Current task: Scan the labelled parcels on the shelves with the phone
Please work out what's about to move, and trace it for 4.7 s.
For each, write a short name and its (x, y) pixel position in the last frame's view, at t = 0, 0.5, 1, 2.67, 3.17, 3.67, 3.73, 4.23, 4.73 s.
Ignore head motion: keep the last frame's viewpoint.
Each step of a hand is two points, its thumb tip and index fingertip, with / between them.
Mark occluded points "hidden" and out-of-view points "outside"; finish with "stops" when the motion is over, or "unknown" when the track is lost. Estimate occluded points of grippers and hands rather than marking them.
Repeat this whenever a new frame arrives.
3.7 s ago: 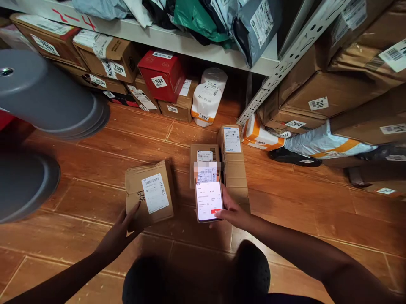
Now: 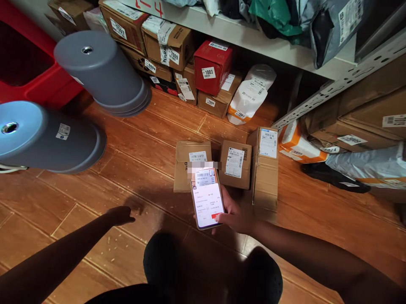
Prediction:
smartphone: (207, 197) (211, 201) (218, 213) hidden hidden hidden hidden hidden hidden
right hand: (213, 221)/(208, 183) (217, 225)/(210, 191) (227, 233)/(214, 197) unknown

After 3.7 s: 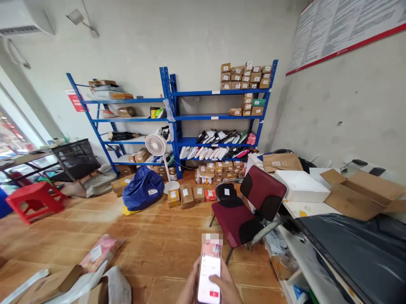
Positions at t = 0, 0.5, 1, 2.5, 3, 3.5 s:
smartphone: (210, 270) (212, 196) (204, 177) (178, 172) (176, 172) (174, 172)
left hand: (196, 262)/(212, 258) (206, 192)/(211, 196) (199, 174)/(202, 177) (172, 175)/(179, 171) (171, 177)/(175, 171) (168, 176)/(174, 172)
right hand: (209, 277)/(209, 256) (211, 194)/(211, 192) (207, 178)/(204, 176) (180, 172)/(179, 171) (177, 171)/(176, 171) (173, 174)/(175, 171)

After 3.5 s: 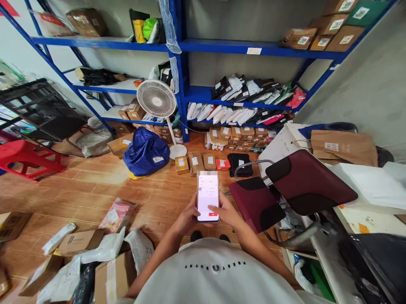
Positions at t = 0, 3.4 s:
smartphone: (207, 196) (231, 119)
left hand: (199, 217)/(203, 188) (225, 107)/(223, 109)
right hand: (207, 206)/(207, 192) (233, 117)/(230, 120)

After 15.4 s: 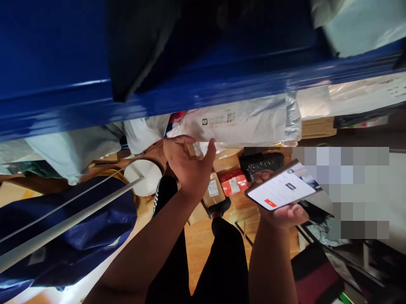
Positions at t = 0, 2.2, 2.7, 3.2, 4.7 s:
smartphone: (284, 187) (186, 218) (221, 197) (244, 200) (282, 191)
white plastic mailer parcel: (236, 123) hidden hidden (220, 129) (218, 133)
right hand: (292, 196)/(273, 173) outside/(196, 197) (217, 255)/(230, 174) (243, 253)/(247, 178) (277, 225)/(290, 172)

